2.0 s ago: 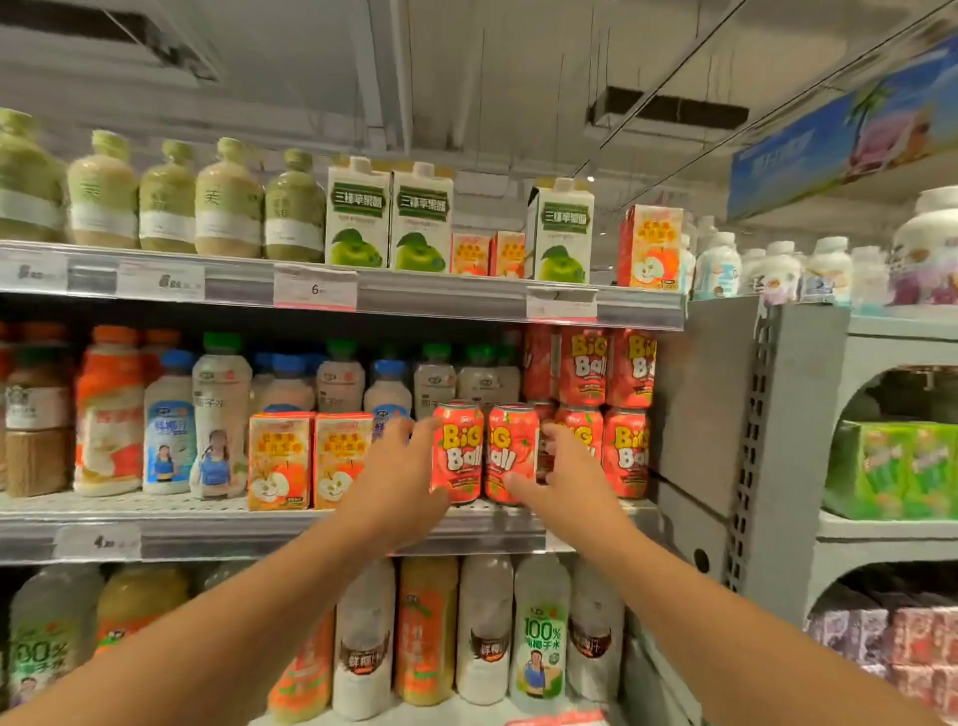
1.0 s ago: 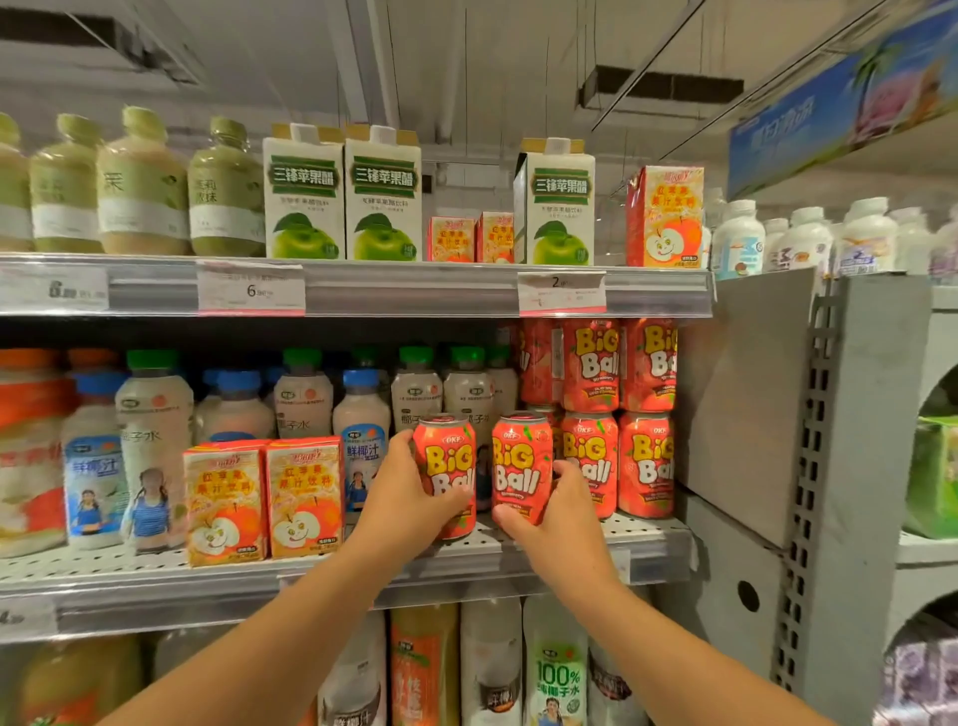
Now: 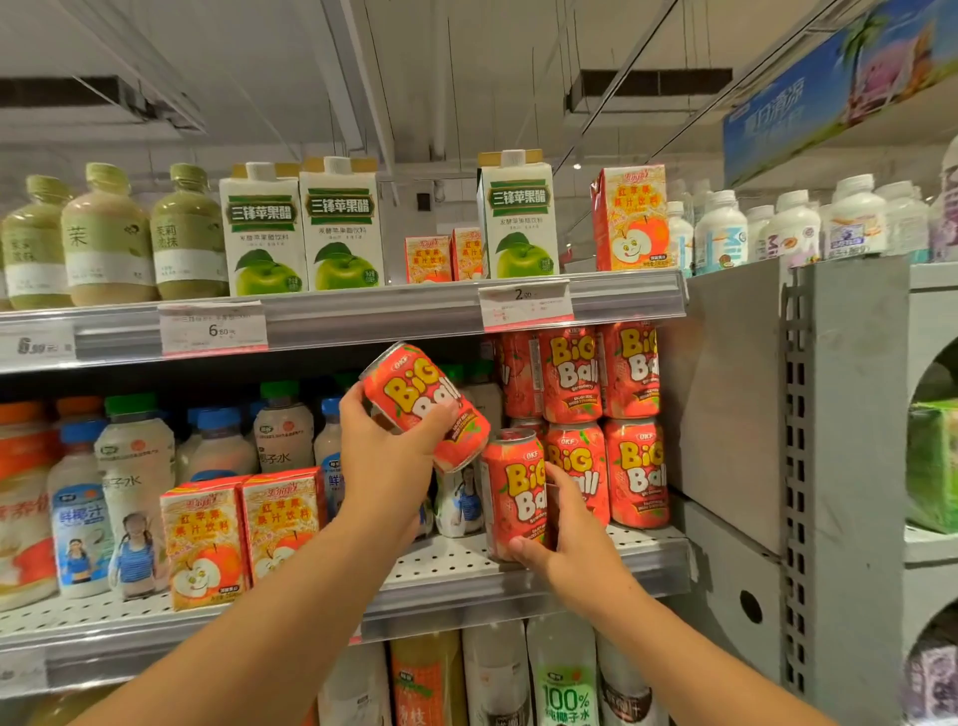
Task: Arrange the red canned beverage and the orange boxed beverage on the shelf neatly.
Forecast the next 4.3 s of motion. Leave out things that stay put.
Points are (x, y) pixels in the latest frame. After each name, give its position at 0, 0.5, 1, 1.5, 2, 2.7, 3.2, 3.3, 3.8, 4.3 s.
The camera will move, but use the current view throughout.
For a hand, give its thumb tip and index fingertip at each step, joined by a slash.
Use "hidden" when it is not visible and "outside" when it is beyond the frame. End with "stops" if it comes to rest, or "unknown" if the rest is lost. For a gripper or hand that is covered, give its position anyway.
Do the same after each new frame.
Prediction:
red Big Ball can: (427, 406) (472, 385) (508, 381) stops
white carton with green apple: (518, 217) (518, 217) (518, 217) (518, 217) (518, 217) (518, 217) (516, 218) (510, 218) (426, 221) (419, 223)
left hand: (448, 400)/(380, 371) (493, 377)/(441, 365) (521, 389)/(495, 354) (518, 393)/(492, 354) (530, 419)/(493, 370) (311, 420)/(326, 323) (307, 425)/(331, 333) (308, 424)/(330, 333) (313, 418)/(332, 329) (319, 418)/(335, 330)
right hand: (504, 540)/(538, 462) (494, 532)/(538, 451) (500, 521)/(549, 452) (495, 520)/(544, 463) (496, 513)/(546, 465) (482, 332)/(490, 290) (480, 252)/(536, 235) (473, 253)/(515, 244) (380, 258)/(445, 232) (380, 259)/(443, 238)

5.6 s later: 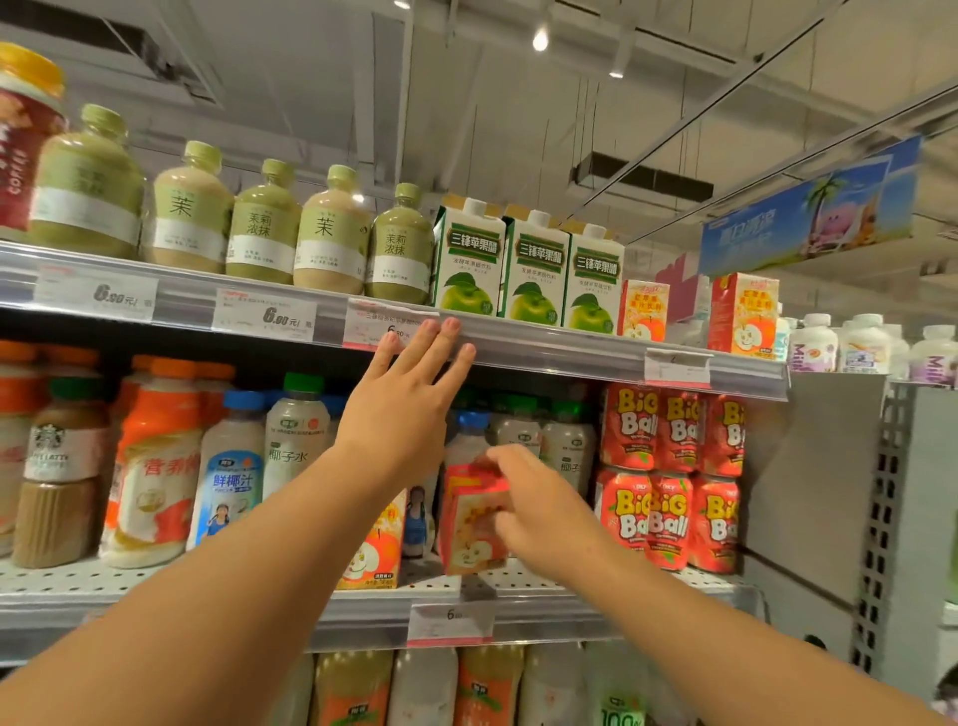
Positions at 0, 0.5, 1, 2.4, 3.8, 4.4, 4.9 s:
orange apple juice box: (474, 522) (706, 290) (704, 306) hidden (710, 312) stops
orange apple juice box: (371, 542) (371, 542) (371, 542) (371, 542) (451, 524) (730, 282) (668, 291)
left hand: (436, 410)/(469, 331) (491, 414)/(531, 339) (542, 384)/(551, 331) (497, 435)/(507, 365) (438, 395)/(436, 372) (592, 404)/(611, 337) (591, 387)/(591, 341)
right hand: (490, 514)/(470, 466) (701, 282)/(704, 233) (689, 286)/(694, 262) (700, 303)/(700, 250) (467, 521)/(454, 464) (752, 257)/(743, 222) (673, 260)/(663, 236)

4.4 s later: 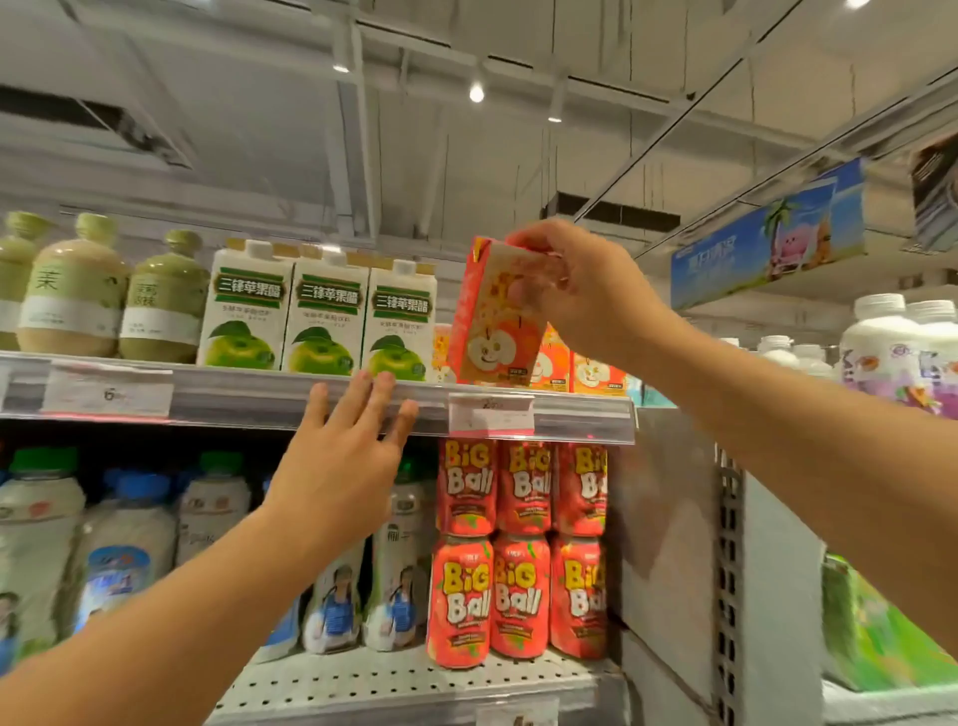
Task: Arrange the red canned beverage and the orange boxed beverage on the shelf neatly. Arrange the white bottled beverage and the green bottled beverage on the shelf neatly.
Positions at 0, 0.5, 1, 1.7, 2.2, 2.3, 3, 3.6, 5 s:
orange apple juice box: (498, 314) (485, 326) (482, 339) stops
white bottle with blue cap: (277, 606) (277, 606) (277, 606) (277, 606) (277, 606) (277, 606) (277, 606) (277, 606) (210, 592)
coconut water bottle with green cap: (30, 561) (30, 561) (30, 561) (30, 561) (30, 561) (30, 561) (30, 561) (36, 573) outside
left hand: (388, 463)/(410, 384) (394, 442)/(402, 387) (396, 441)/(405, 386) (389, 456)/(402, 390) (108, 463)/(164, 358) (91, 475)/(150, 366) (48, 640)/(113, 524) (67, 512)/(57, 437) outside
right hand: (517, 285)/(508, 246) (479, 292)/(473, 268) (479, 311)/(473, 295) (423, 386)/(400, 340) (418, 423)/(405, 385) (419, 427)/(408, 381) (309, 463)/(285, 360) (294, 478)/(285, 370) (180, 502)/(216, 473)

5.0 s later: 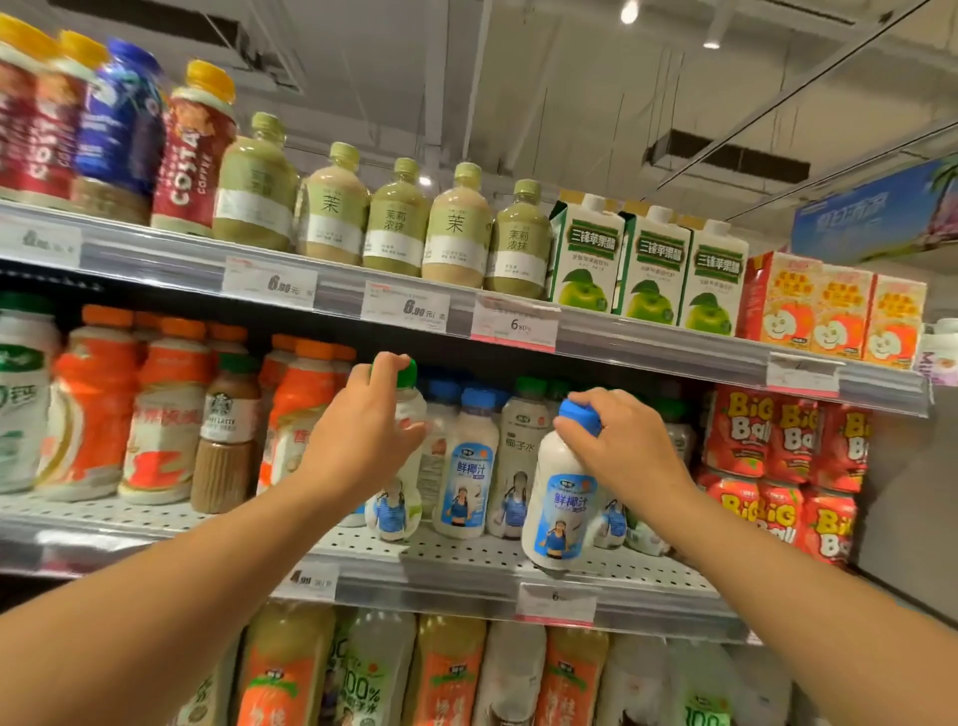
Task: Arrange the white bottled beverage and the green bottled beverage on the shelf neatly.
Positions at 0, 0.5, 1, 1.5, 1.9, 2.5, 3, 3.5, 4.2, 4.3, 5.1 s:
white bottle with blue cap: (563, 488) (410, 475) (410, 472) stops
coconut water bottle with green cap: (397, 454) (292, 464) (284, 459) (287, 454) (285, 460) (551, 460) (579, 474) (569, 467) stops
left hand: (431, 423)/(406, 359) (335, 415)/(314, 336) (330, 414)/(311, 337) (332, 414)/(314, 337) (335, 415)/(319, 345) (552, 390)/(555, 304) (464, 406)/(507, 328) (464, 410)/(505, 331) (471, 417)/(509, 332) (459, 419)/(507, 333) (243, 358)/(286, 260)
right hand: (559, 416)/(565, 397) (407, 390)/(421, 379) (379, 449)/(420, 366) (406, 471)/(421, 372) (328, 527)/(362, 430) (517, 495)/(563, 452) (551, 500)/(587, 489) (551, 507)/(584, 501) (553, 511)/(580, 506) (560, 514)/(577, 518) (411, 291)/(429, 254)

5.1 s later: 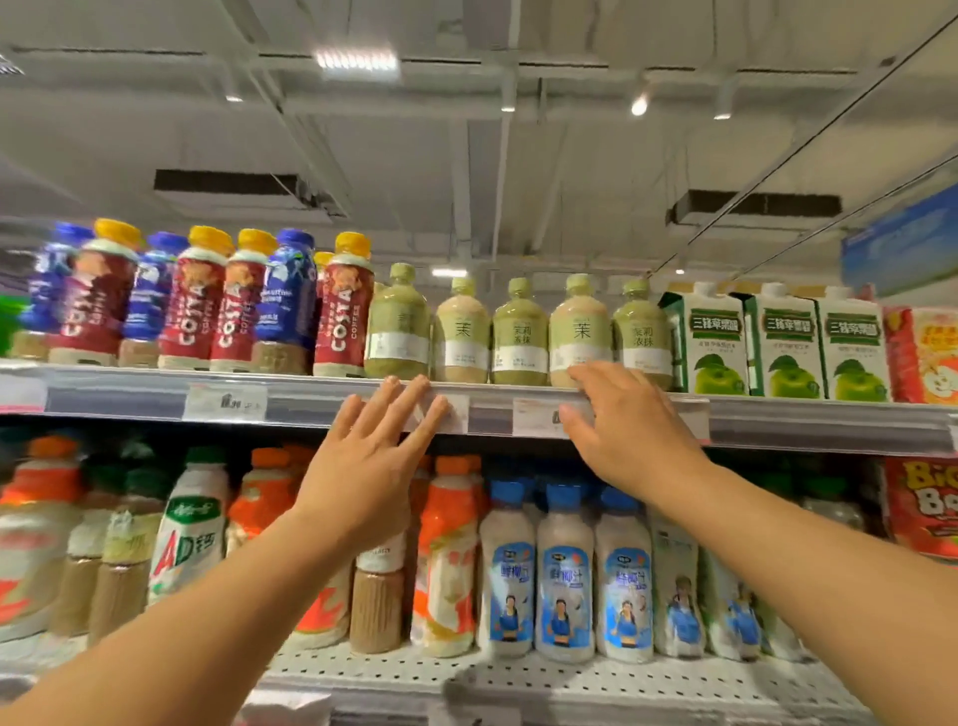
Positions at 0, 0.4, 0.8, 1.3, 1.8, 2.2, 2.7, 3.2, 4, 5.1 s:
green matcha drink bottle: (398, 323) (403, 327) (398, 326) (414, 308) (662, 431) (872, 446) (924, 473) (773, 429) (589, 319) (576, 333)
cream jasmine tea bottle: (579, 332) (579, 332) (579, 332) (579, 332) (579, 332) (583, 332) (576, 334) (585, 314) (425, 341) (436, 343)
left hand: (404, 487)/(441, 390) (413, 292)/(408, 242) (439, 297)/(419, 254) (452, 310)/(428, 208) (742, 409)/(694, 363) (624, 340)/(579, 289) (619, 353)/(570, 307) (620, 336)/(587, 252) (449, 327)/(407, 283) (462, 334)/(426, 289)
right hand: (563, 403)/(568, 364) (539, 416)/(559, 384) (540, 409)/(561, 379) (556, 417)/(560, 377) (630, 451)/(690, 406) (870, 481)/(892, 419) (908, 522)/outside (748, 474)/(797, 402) (553, 334)/(621, 304) (558, 364)/(592, 349)

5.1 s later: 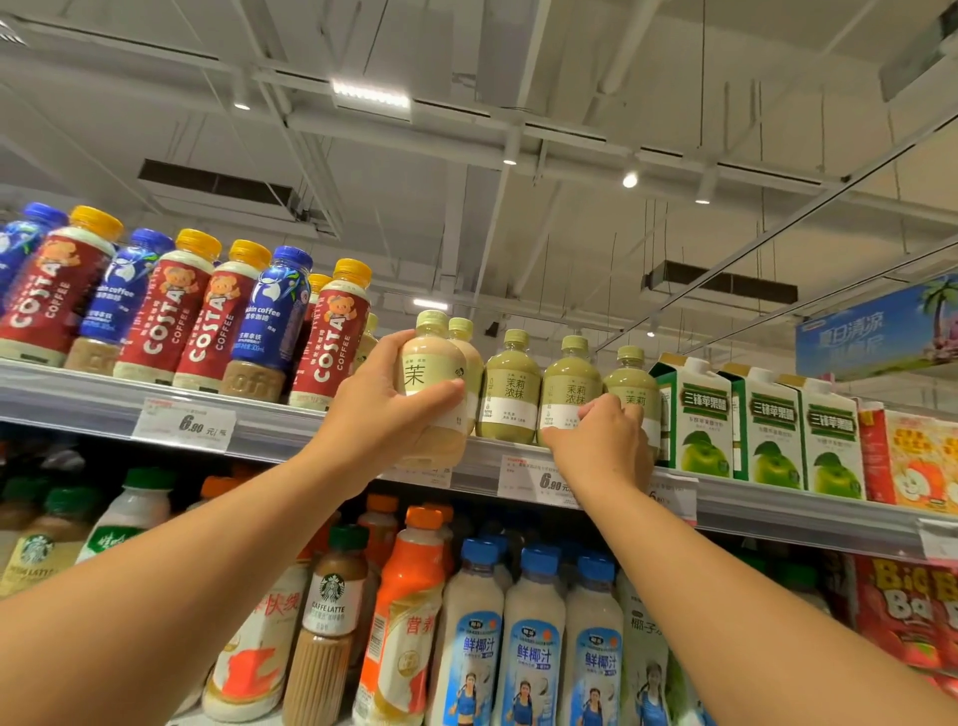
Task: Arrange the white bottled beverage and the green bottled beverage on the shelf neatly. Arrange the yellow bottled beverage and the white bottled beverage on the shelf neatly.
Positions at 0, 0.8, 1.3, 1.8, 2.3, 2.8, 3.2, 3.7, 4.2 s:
cream jasmine tea bottle: (431, 389) (390, 356) (395, 365) (397, 370) (390, 380) hidden hidden hidden hidden
left hand: (460, 384)/(427, 331) (418, 358)/(379, 298) (402, 403)/(396, 357) (403, 401)/(389, 391) (406, 526)/(410, 463) outside outside outside outside
right hand: (550, 423)/(585, 412) (579, 431)/(580, 422) (578, 435)/(573, 422) (577, 432)/(573, 418) (579, 546)/(577, 495) outside outside outside outside

